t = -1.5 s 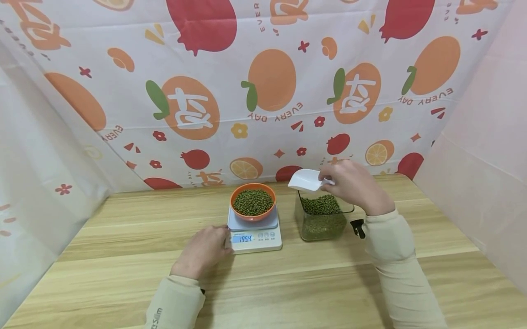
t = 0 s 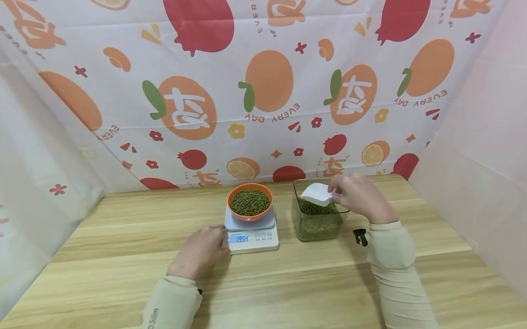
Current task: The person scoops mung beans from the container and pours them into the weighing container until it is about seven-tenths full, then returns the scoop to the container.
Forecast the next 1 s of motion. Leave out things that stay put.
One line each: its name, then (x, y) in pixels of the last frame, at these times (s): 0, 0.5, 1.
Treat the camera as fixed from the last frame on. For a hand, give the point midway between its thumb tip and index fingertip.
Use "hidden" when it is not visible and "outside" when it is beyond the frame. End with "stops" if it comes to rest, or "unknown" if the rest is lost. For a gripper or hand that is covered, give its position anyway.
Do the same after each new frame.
white plastic scoop: (317, 194) (312, 201) (311, 203)
right hand: (317, 196) (309, 201) (306, 204)

